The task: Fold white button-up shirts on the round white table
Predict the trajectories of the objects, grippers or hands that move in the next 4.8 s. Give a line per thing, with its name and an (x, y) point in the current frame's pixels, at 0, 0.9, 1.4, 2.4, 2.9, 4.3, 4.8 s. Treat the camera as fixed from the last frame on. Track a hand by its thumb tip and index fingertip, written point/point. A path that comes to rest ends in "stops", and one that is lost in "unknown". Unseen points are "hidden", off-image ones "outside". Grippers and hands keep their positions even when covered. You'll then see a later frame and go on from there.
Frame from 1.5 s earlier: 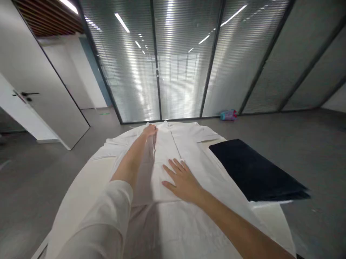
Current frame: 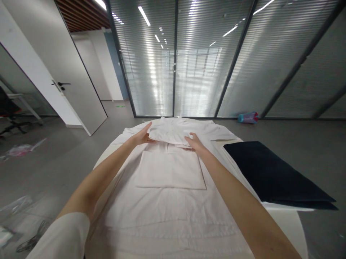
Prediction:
white button-up shirt: (171, 157) (170, 158) (169, 160) (170, 160) (172, 160) (171, 166) (169, 167)
right hand: (184, 137)/(189, 132) (183, 145)/(182, 138) (194, 165)/(198, 152) (173, 154)/(175, 144) (182, 140)/(180, 133) (195, 157)/(185, 152) (175, 154)/(174, 145)

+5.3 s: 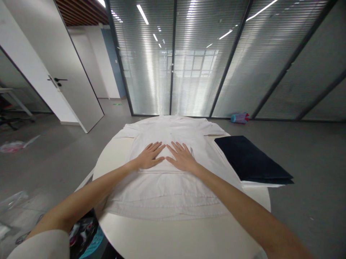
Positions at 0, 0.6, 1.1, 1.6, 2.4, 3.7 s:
white button-up shirt: (165, 155) (176, 156) (245, 141) (257, 157) (262, 162) (246, 154)
white button-up shirt: (168, 185) (168, 185) (168, 185) (168, 185) (168, 185) (169, 156)
left hand: (163, 158)/(165, 147) (158, 169)/(164, 166) (210, 130)/(215, 130) (227, 151)/(233, 151) (244, 157)/(247, 146) (113, 144)/(111, 145)
right hand: (166, 158)/(167, 146) (176, 147)/(184, 149) (257, 135)/(253, 134) (276, 165)/(275, 157) (244, 146)/(243, 142) (175, 143)/(173, 143)

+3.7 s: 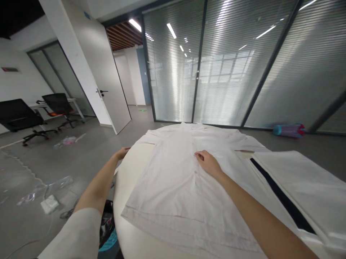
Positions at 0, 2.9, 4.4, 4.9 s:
left hand: (135, 149)/(133, 149) (160, 143)/(160, 140) (105, 135)/(99, 139) (131, 138)/(132, 137)

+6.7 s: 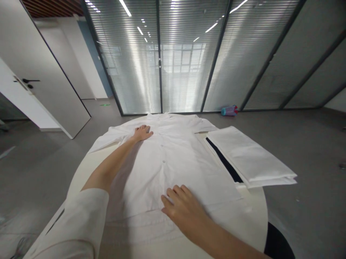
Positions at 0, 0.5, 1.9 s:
left hand: (152, 132)/(150, 128) (152, 132)/(150, 128) (164, 210)/(167, 201)
right hand: (164, 208)/(163, 200) (167, 206)/(166, 207) (174, 194)/(172, 196)

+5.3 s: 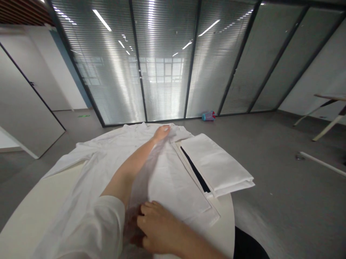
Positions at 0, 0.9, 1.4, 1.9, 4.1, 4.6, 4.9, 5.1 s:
white button-up shirt: (130, 155) (135, 174) (126, 178) (133, 176) (134, 177) (126, 183) (131, 180) (130, 181)
left hand: (170, 128)/(172, 128) (93, 147)/(92, 143) unknown
right hand: (134, 243)/(140, 230) outside/(101, 252) outside/(103, 251) outside (171, 217)/(168, 191) (171, 216)/(167, 190) (171, 216)/(168, 191) (167, 201)/(166, 184)

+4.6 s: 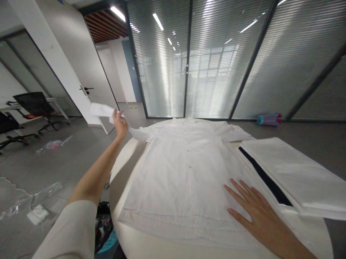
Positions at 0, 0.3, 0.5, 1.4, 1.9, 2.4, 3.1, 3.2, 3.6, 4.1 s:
left hand: (122, 118)/(123, 112) (190, 147)/(188, 146) (187, 153)/(192, 154) unknown
right hand: (229, 211)/(224, 187) (229, 212)/(224, 188) (228, 196)/(224, 181) (220, 123)/(218, 121) (236, 175)/(228, 172) (240, 180)/(233, 178) (248, 185)/(234, 181) (237, 184)/(232, 181) (210, 168)/(215, 157) (212, 169)/(215, 159)

